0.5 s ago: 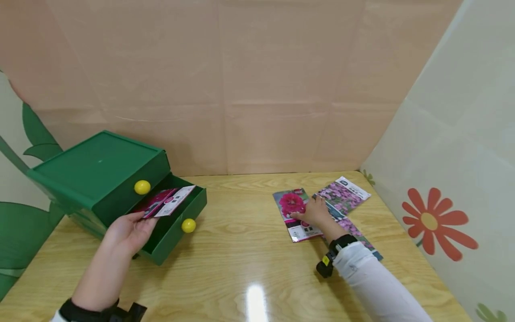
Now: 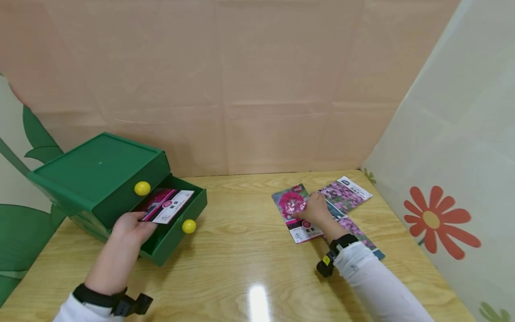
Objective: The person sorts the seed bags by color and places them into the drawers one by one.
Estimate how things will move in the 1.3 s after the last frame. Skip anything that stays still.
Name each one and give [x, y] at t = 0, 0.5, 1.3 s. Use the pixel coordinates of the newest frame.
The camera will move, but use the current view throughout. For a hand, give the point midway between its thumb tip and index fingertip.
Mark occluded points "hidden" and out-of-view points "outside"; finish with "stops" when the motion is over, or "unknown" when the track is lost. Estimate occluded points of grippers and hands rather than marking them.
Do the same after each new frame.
magenta flower seed packet: [297, 213] [293, 212] [304, 199]
right hand: [317, 205] [313, 204] [321, 190]

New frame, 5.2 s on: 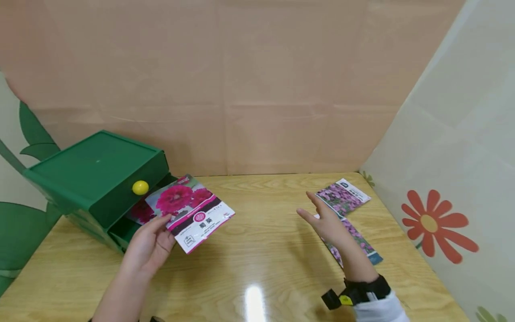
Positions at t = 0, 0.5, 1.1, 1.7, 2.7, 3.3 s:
magenta flower seed packet: [190, 213] [172, 209] [164, 206] [165, 206] [160, 206] [160, 206]
lower green drawer with yellow knob: [129, 232] [129, 232] [129, 232] [129, 232] [165, 225] [165, 225]
left hand: [186, 208] [167, 210] [157, 208] [158, 205] [121, 141] [130, 144]
right hand: [316, 198] [269, 204] [213, 223] [201, 225] stops

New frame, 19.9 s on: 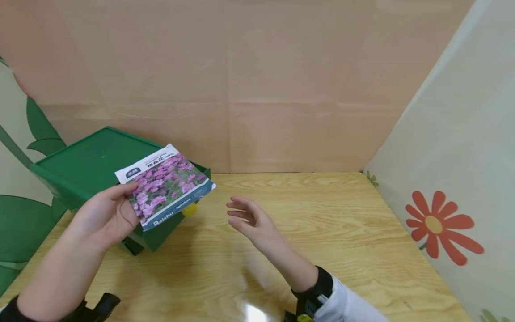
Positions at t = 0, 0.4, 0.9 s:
right hand: [243, 209] [217, 212] [208, 212]

